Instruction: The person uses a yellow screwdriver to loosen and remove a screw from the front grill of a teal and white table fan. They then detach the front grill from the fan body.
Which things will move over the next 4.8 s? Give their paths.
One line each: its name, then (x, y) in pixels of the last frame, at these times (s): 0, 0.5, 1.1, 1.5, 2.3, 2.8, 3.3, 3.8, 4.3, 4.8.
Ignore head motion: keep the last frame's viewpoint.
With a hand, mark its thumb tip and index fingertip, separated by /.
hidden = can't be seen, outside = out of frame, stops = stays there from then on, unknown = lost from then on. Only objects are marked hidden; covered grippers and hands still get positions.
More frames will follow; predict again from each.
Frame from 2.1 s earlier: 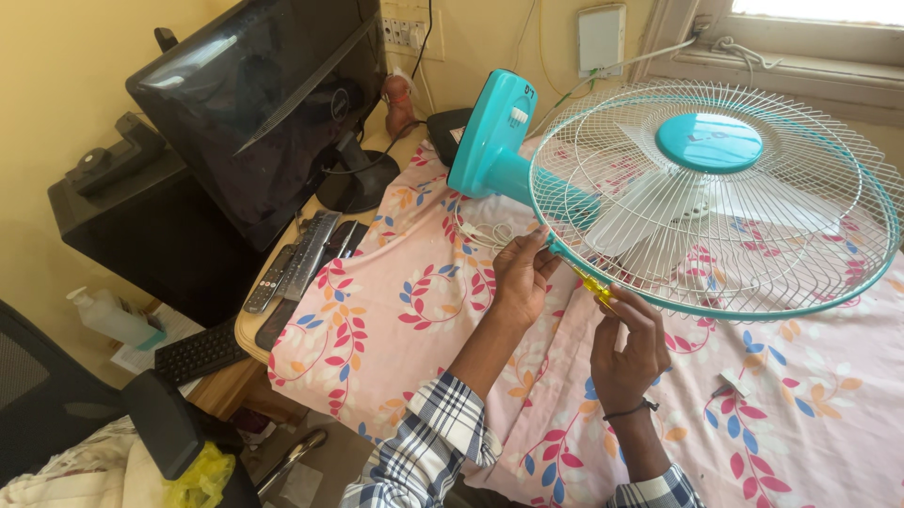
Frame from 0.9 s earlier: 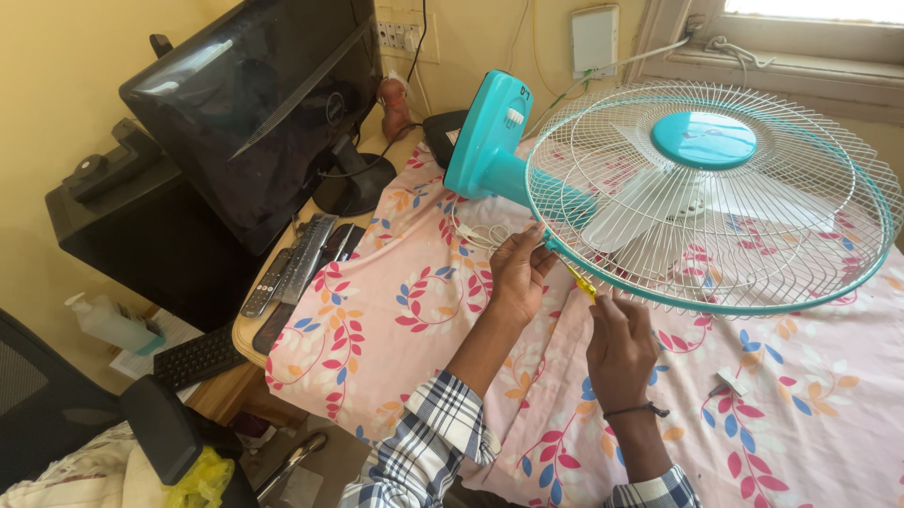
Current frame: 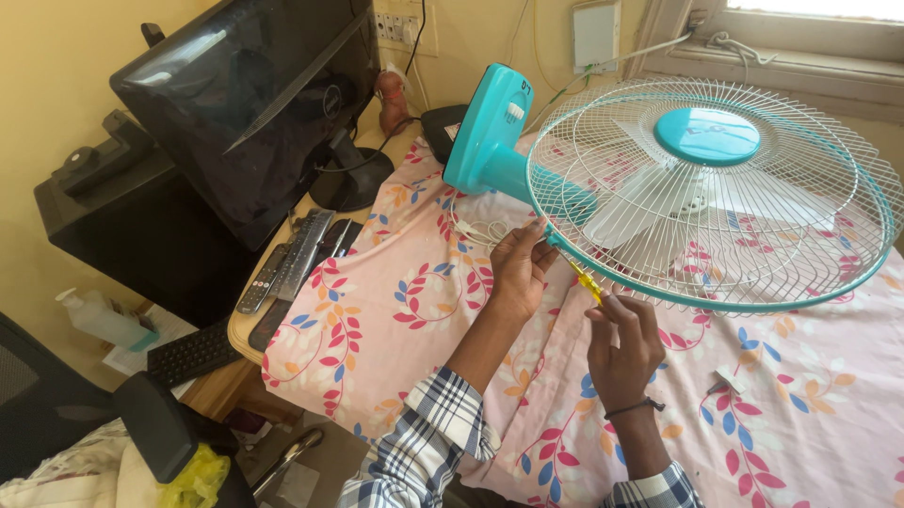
right hand: (599, 309)/(606, 300) (606, 308)/(607, 292) (613, 303)/(619, 292) (615, 300)/(620, 288) (602, 308)/(608, 294) (601, 304)/(602, 295) (595, 303)/(598, 287) (589, 304)/(600, 280) (597, 306)/(607, 292) (616, 301)/(622, 286)

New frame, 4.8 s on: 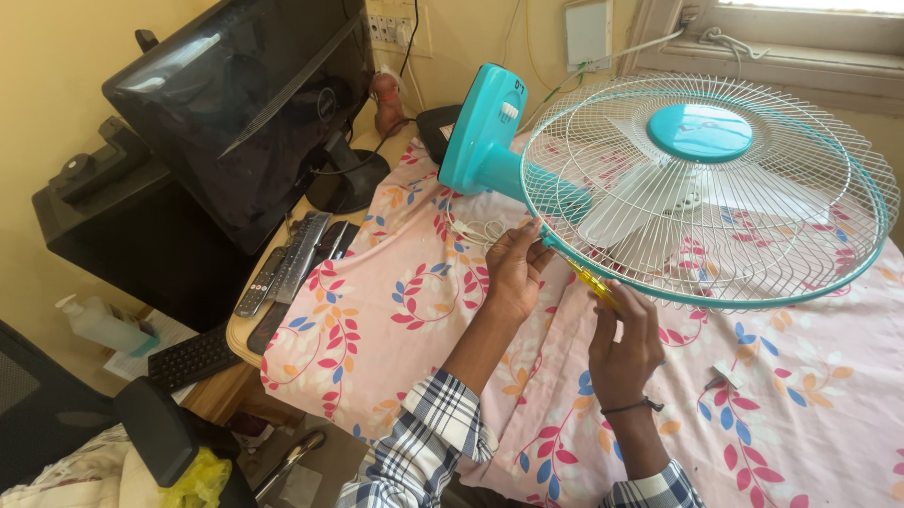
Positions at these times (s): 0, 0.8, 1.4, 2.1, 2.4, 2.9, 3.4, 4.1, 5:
right hand: (609, 300)/(614, 284) (598, 300)/(608, 289) (592, 304)/(598, 289) (589, 305)/(587, 294) (582, 305)/(583, 293) (590, 309)/(583, 290) (595, 304)/(594, 290) (571, 313)/(572, 289) (586, 303)/(589, 292)

